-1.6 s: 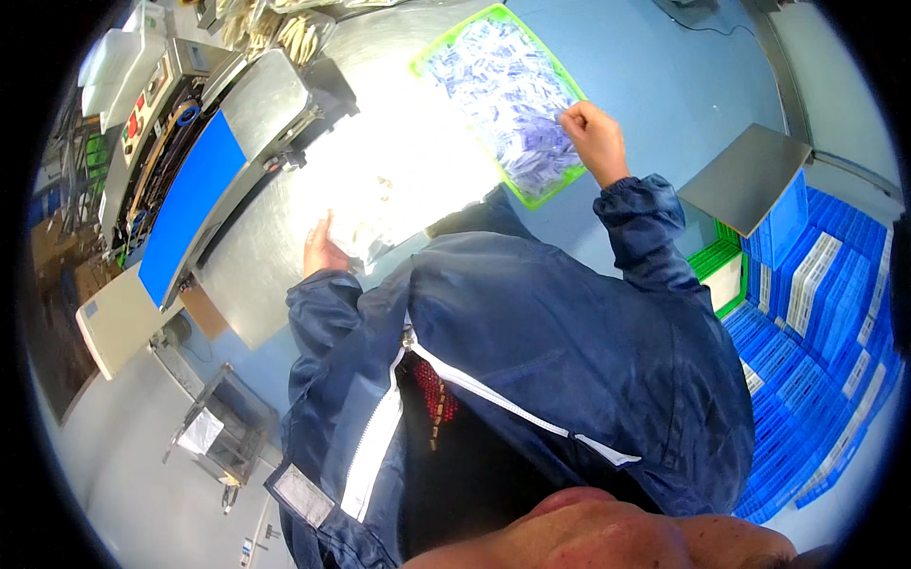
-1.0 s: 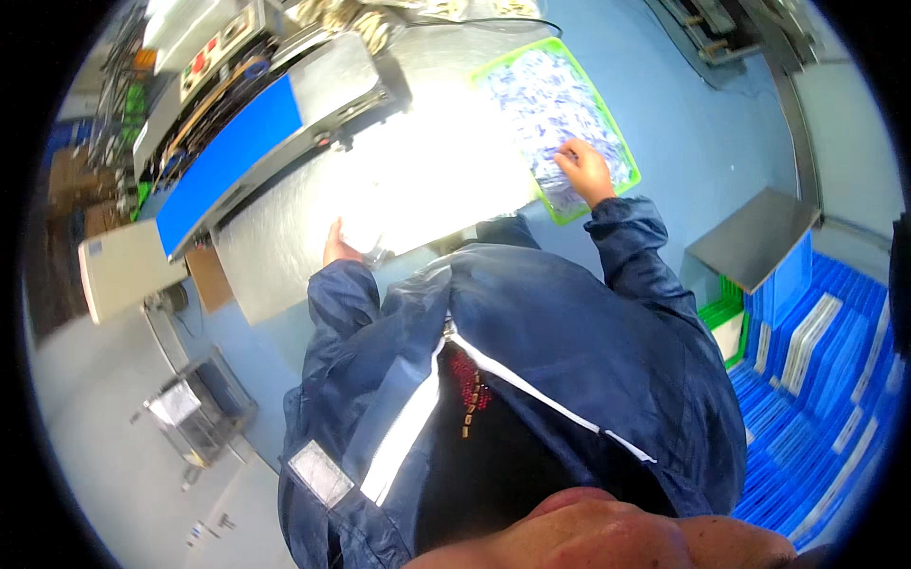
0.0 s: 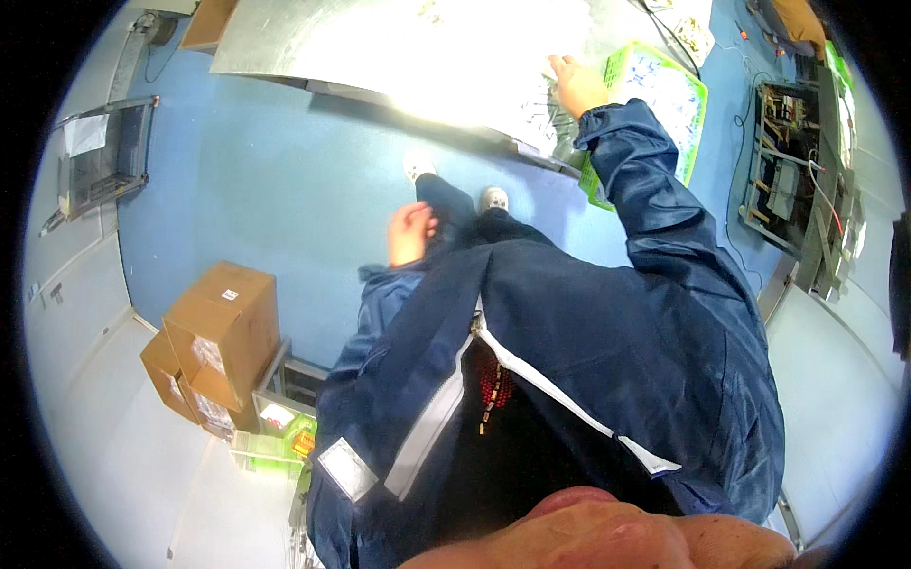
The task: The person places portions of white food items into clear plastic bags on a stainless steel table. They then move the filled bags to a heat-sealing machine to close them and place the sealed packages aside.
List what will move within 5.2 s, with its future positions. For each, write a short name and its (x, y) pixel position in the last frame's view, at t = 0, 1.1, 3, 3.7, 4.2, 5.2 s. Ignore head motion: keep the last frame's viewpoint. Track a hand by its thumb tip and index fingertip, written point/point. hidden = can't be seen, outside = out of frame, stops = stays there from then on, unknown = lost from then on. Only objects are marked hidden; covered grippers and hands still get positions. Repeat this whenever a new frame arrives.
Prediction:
white plastic bag with green and blue print: (544, 117) (565, 63) (644, 54) (602, 111) (592, 102) (578, 91)
bunch of blue and white sachets: hidden hidden hidden hidden (697, 169) (659, 146)
left hand: (426, 211)/(424, 205) (480, 23)/(485, 9) outside (564, 89)/(568, 55) (558, 82)/(560, 57) (566, 105)/(569, 80)
right hand: (554, 84)/(553, 60) (678, 68)/(676, 59) (672, 100)/(673, 41) (645, 151)/(643, 113) (646, 149)/(636, 121) (627, 164)/(626, 126)

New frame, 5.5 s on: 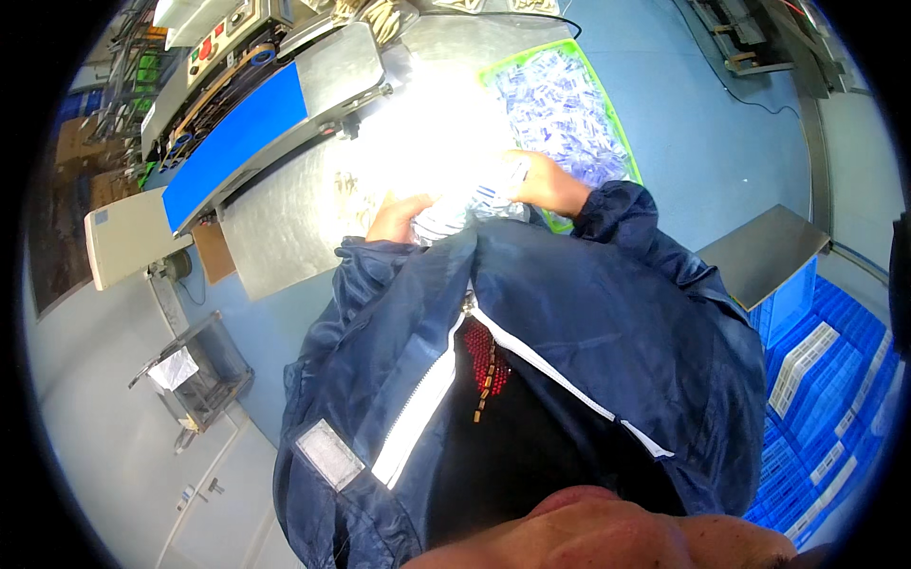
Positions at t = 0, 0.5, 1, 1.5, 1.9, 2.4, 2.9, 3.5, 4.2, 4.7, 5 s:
white plastic bag with green and blue print: (448, 182) (448, 178) (366, 130) (441, 74) (411, 132) (454, 193) (458, 249) (461, 212) hidden hidden hidden
bunch of blue and white sachets: (498, 185) (569, 153) (554, 143) (568, 132) stops
left hand: (435, 195)/(439, 169) (420, 197)/(426, 181) (300, 175)/(360, 118) (356, 179)/(359, 109) (375, 201)/(359, 158) (387, 200)/(410, 222) (441, 272)/(436, 229) (452, 183)/(440, 171) (392, 126)/(376, 138) (353, 217)/(327, 219) (355, 210)/(311, 213)
right hand: (503, 197)/(482, 163) (558, 158)/(553, 133) (573, 146)/(586, 106) (521, 162)/(499, 125) (542, 142)/(504, 125) (483, 225)/(479, 185) (476, 249)/(472, 234) (480, 211)/(469, 188) (427, 97)/(437, 100) (479, 154)/(477, 155) (480, 177)/(491, 158)

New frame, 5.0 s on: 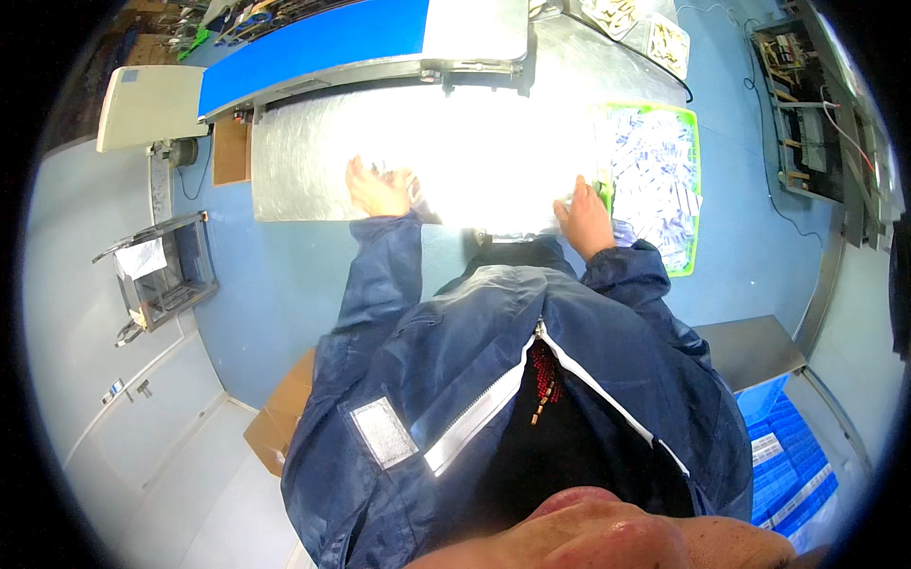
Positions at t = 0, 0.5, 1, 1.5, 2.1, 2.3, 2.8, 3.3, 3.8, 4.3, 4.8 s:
bagged tray of white food sticks: (379, 162) (372, 181) (372, 198) (443, 214) (500, 196) (505, 206) (462, 240) (298, 181) (291, 172) stops
clear plastic bag: hidden hidden hidden hidden hidden hidden hidden (524, 147) (511, 199) (500, 170) (459, 188)
small blue and white sachet: hidden hidden hidden (643, 137) (653, 170) (587, 182) (508, 184) hidden hidden hidden hidden
left hand: (413, 170)/(366, 155) (401, 203)/(366, 173) (371, 207)/(361, 216) (408, 221)/(420, 201) (456, 192)/(474, 171) (462, 202)/(480, 174) (425, 232)/(445, 205) (294, 206)/(303, 199) (478, 185)/(481, 169) (479, 157)/(477, 161) (447, 220)/(451, 199)
right hand: (559, 196)/(575, 182) (612, 190)/(615, 183) (654, 180)/(661, 180) (639, 142)/(652, 142) (655, 173)/(662, 170) (595, 192)/(604, 178) (527, 172)/(514, 155) (541, 114)/(546, 104) (506, 163)/(523, 165) (510, 168)/(514, 170) (667, 25)/(664, 20)

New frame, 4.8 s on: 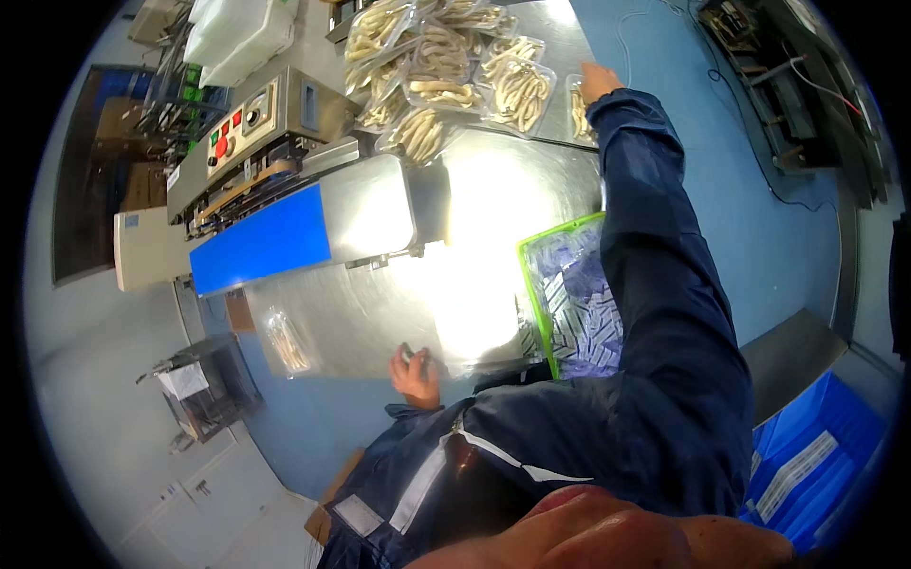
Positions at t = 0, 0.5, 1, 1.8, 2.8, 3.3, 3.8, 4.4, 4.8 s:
clear tray of white food sticks: (584, 108) (634, 109) (469, 383) (475, 362) (445, 369) (431, 359) (423, 360) (432, 365) (312, 330)
clear plastic bag: (427, 334) (404, 346) (426, 352) (472, 352) (458, 358) (444, 347) (437, 350) (446, 359) (313, 323)
small blue and white sachet: hidden hidden hidden hidden hidden (568, 256) (534, 312) (445, 355) hidden
left hand: (424, 365)/(420, 348) (390, 361)/(381, 354) (396, 344)/(387, 341) (447, 369)/(444, 361) (393, 369)/(401, 356) (402, 353)/(409, 342) (392, 363)/(412, 344) (398, 372)/(417, 347) (328, 357)/(333, 351)
right hand: (587, 76)/(584, 70) (647, 97)/(654, 89) (494, 377)/(497, 377) (487, 362)/(496, 362) (542, 333)/(548, 327) (569, 262)/(574, 252) (527, 321)/(533, 304) (448, 351)/(444, 338) (487, 258)/(482, 239)

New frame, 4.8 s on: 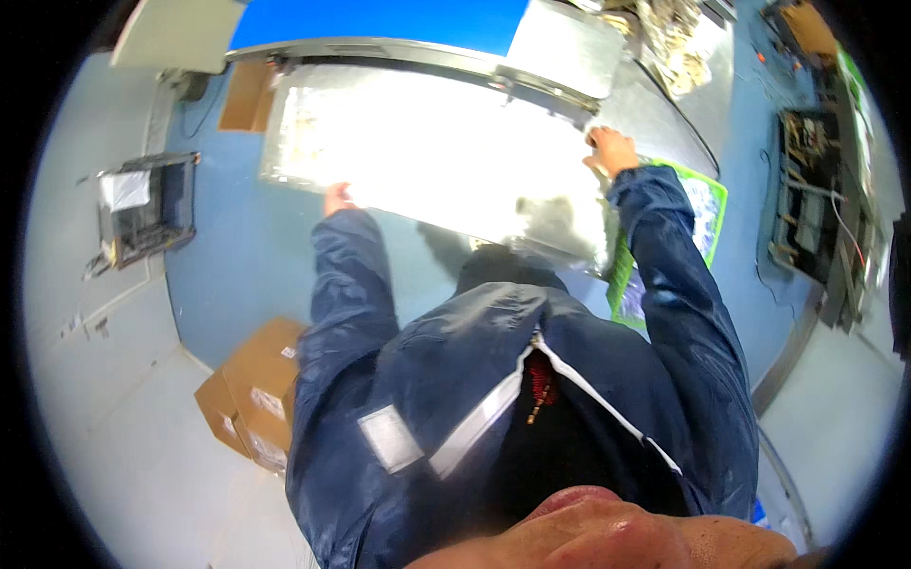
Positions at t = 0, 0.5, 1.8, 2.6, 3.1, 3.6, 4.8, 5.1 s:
clear tray of white food sticks: hidden hidden outside (543, 230) (530, 230) (541, 231) (550, 248) (530, 238)
clear plastic bag: (562, 185) (542, 202) (451, 182) (496, 205) (521, 223) (538, 224) (563, 248) (546, 243)
left hand: (341, 182)/(348, 179) (484, 189)/(478, 172) (429, 198)/(426, 189) (486, 183)/(481, 173) (493, 218)/(485, 212) (528, 229)/(536, 210) (530, 224)/(532, 216) (522, 224)/(527, 214)
right hand: (588, 160)/(592, 143) (587, 183)/(594, 186) outside (588, 234)/(591, 244) (558, 241)/(560, 250) (560, 230)/(557, 236) (613, 275)/(612, 275) (658, 260)/(656, 255)

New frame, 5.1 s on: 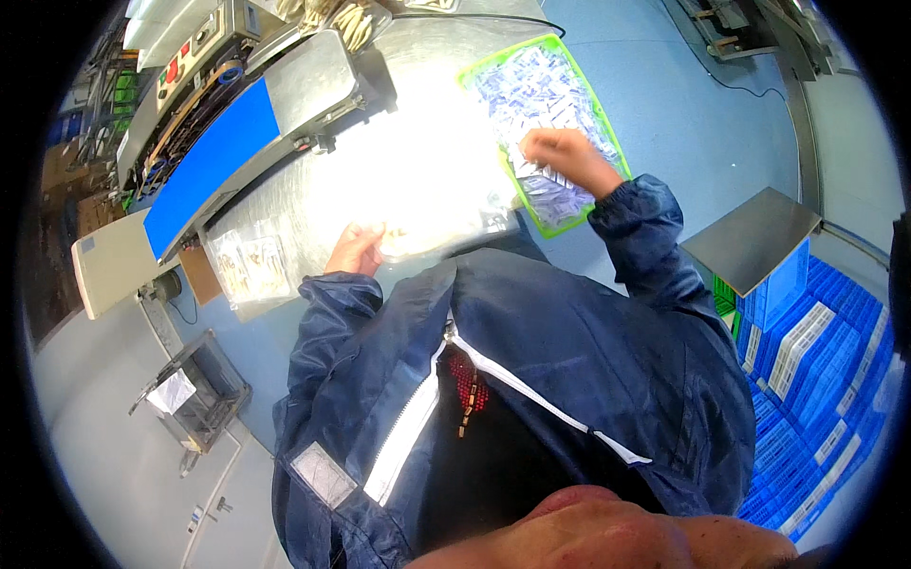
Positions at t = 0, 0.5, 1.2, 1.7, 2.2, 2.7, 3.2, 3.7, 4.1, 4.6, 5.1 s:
clear tray of white food sticks: (416, 228) (405, 233) (407, 218) (425, 243) (306, 250) (297, 251) stops
clear tray of white food sticks: outside outside outside outside outside outside outside outside outside (456, 53) (435, 213)
clear plastic bag: (434, 220) (422, 222) (420, 205) (425, 228) (305, 241) (294, 243) stops
clear plastic bag: hidden hidden hidden hidden (431, 157) (410, 203) (378, 189) (365, 214) (364, 236) (367, 231) (402, 224)
small blue and white sachet: hidden (529, 83) (464, 119) hidden hidden hidden hidden hidden hidden hidden hidden
left hand: (380, 229)/(389, 215) (379, 223)/(392, 210) (366, 238)/(387, 209) (380, 251)/(403, 233) (316, 280)/(317, 270) (393, 211)/(379, 194) (370, 184)/(356, 169) (357, 233)/(355, 221) (359, 264)/(349, 262) (353, 240)/(348, 243) (385, 219)/(377, 217)
right hand: (527, 157)/(527, 154) (528, 97)/(527, 84) (466, 126)/(462, 117) (443, 211)/(438, 206) (421, 120)/(424, 108) (398, 172)/(408, 174) (370, 176)/(384, 174) (397, 124)/(395, 128) outside (496, 37)/(505, 47) (454, 189)/(459, 194)

